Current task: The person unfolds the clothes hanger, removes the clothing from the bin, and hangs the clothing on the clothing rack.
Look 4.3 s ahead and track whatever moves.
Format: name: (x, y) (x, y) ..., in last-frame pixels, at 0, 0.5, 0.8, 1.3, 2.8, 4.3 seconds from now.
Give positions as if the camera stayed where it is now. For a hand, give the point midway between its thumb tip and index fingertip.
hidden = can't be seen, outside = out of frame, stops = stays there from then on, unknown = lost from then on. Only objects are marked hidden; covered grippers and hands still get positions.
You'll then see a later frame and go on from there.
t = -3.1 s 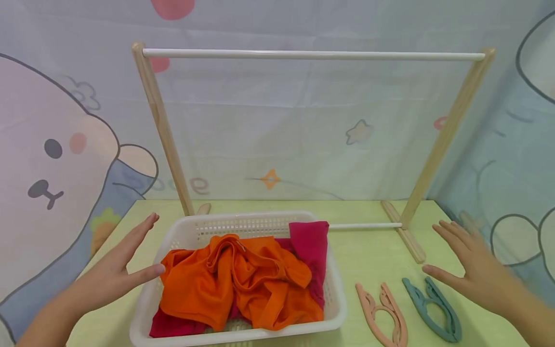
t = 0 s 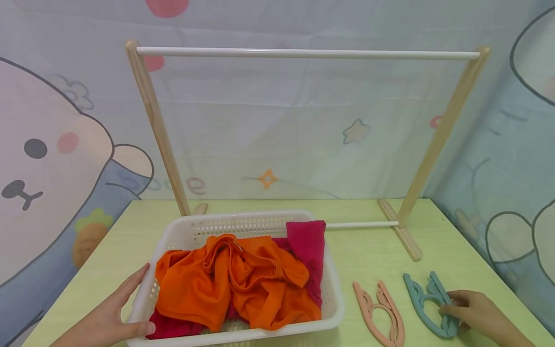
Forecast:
blue folding clothes hanger: (434, 310) (432, 307) (430, 301) (418, 274) (336, 231) (289, 244)
left hand: (158, 281) (158, 280) (157, 277) (160, 255) (250, 219) (284, 237)
right hand: (429, 293) (430, 288) (426, 280) (417, 257) (341, 221) (297, 229)

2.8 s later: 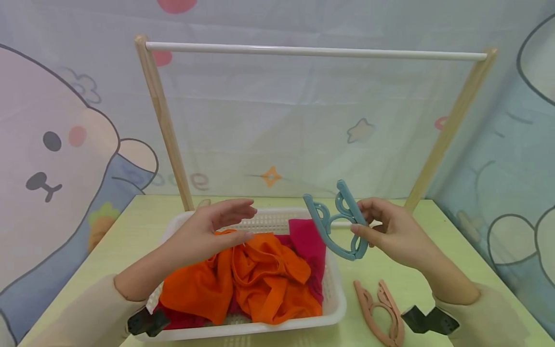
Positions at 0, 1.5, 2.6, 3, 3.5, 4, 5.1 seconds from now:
blue folding clothes hanger: (340, 228) (293, 239) (301, 260) (299, 258) (294, 259) (284, 254) (277, 241)
left hand: (254, 215) (287, 233) (292, 247) (288, 247) (274, 239) (262, 228) (252, 216)
right hand: (344, 218) (301, 225) (298, 220) (303, 217) (318, 209) (326, 208) (329, 213)

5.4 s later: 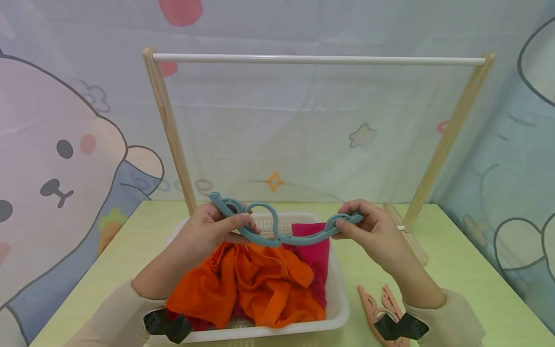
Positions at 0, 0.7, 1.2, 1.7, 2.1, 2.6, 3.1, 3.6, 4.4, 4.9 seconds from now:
blue folding clothes hanger: (279, 240) (277, 242) (275, 245) (277, 247) (277, 247) (276, 246) (275, 245) (270, 242) (264, 233) (265, 233)
left hand: (252, 216) (252, 219) (250, 222) (254, 223) (255, 222) (251, 222) (249, 223) (241, 219) (234, 212) (236, 212)
right hand: (331, 218) (329, 224) (321, 232) (314, 242) (315, 240) (319, 228) (333, 216) (350, 209) (357, 210) (357, 211)

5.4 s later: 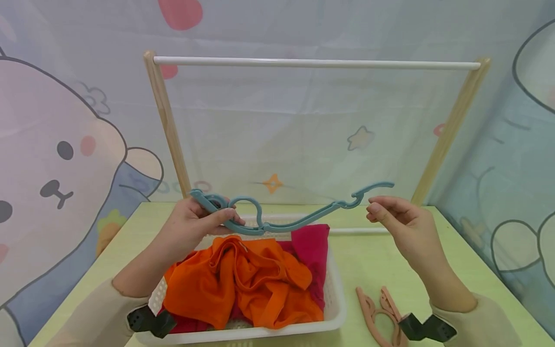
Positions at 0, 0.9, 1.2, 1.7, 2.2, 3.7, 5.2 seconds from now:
blue folding clothes hanger: (265, 227) (290, 242) (296, 246) (296, 247) (296, 247) (297, 218) (299, 215)
left hand: (237, 210) (267, 221) (273, 224) (274, 226) (273, 226) (257, 207) (261, 212)
right hand: (360, 204) (308, 214) (296, 226) (291, 247) (290, 249) (296, 216) (297, 214)

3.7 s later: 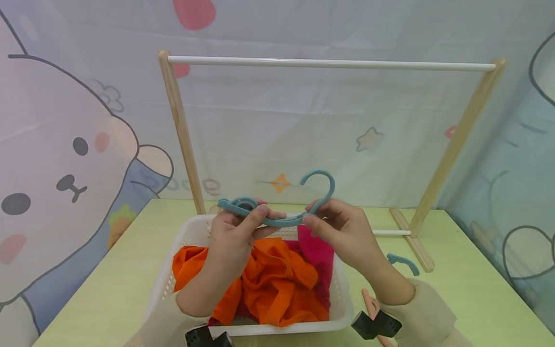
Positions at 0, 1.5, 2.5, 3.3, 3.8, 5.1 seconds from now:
blue folding clothes hanger: (304, 217) (307, 215) (317, 225) (318, 236) (318, 237) (328, 231)
left hand: (266, 205) (269, 210) (272, 227) (279, 244) (280, 248) (269, 228)
right hand: (303, 215) (305, 213) (313, 222) (310, 233) (311, 235) (319, 229)

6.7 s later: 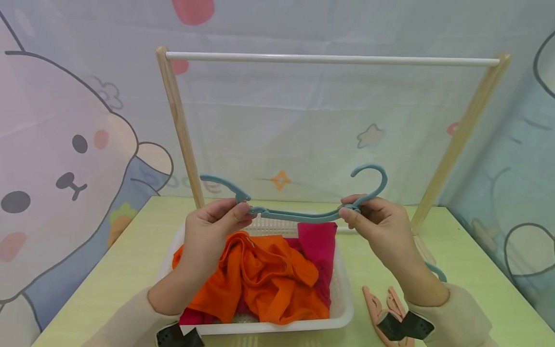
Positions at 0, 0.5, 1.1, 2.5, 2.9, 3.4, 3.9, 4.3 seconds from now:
blue folding clothes hanger: (345, 208) (345, 204) (345, 203) (355, 208) (356, 210) stops
left hand: (248, 203) (246, 201) (245, 200) (226, 234) (229, 245) (227, 254) (221, 241) (218, 214)

